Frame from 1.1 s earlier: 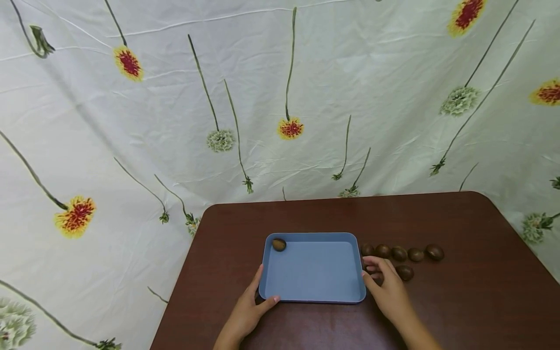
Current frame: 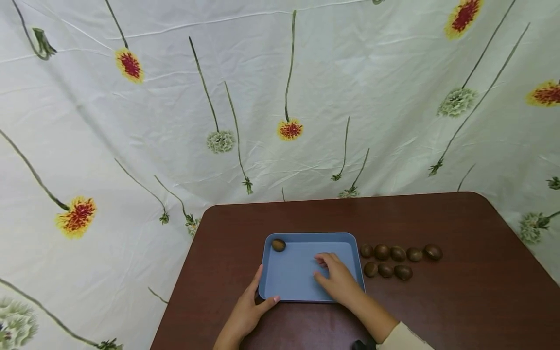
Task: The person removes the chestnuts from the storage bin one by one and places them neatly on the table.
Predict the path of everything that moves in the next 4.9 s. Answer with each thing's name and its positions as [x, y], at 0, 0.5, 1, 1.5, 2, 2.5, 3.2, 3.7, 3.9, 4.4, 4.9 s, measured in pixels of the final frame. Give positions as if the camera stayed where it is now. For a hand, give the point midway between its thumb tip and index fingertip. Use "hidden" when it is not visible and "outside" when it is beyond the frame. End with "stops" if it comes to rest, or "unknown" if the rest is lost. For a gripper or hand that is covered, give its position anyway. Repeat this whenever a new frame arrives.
brown chestnut: [278, 245] [278, 245] [278, 245] [278, 245] [276, 248] [277, 249] [287, 255] [301, 255] [306, 254] [328, 253] [358, 252]
right hand: [302, 264] [290, 258] [277, 251] [268, 247] [263, 247] [264, 249] [275, 256] [289, 258] [293, 255] [315, 252] [346, 250]

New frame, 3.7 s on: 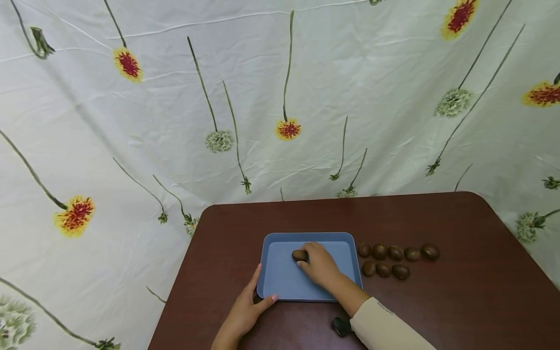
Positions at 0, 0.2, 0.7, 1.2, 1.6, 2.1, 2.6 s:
brown chestnut: [299, 255] [304, 253] [326, 252] [356, 251] [384, 255] [411, 261] [420, 266]
right hand: [287, 257] [291, 254] [313, 251] [344, 250] [372, 253] [401, 259] [409, 262]

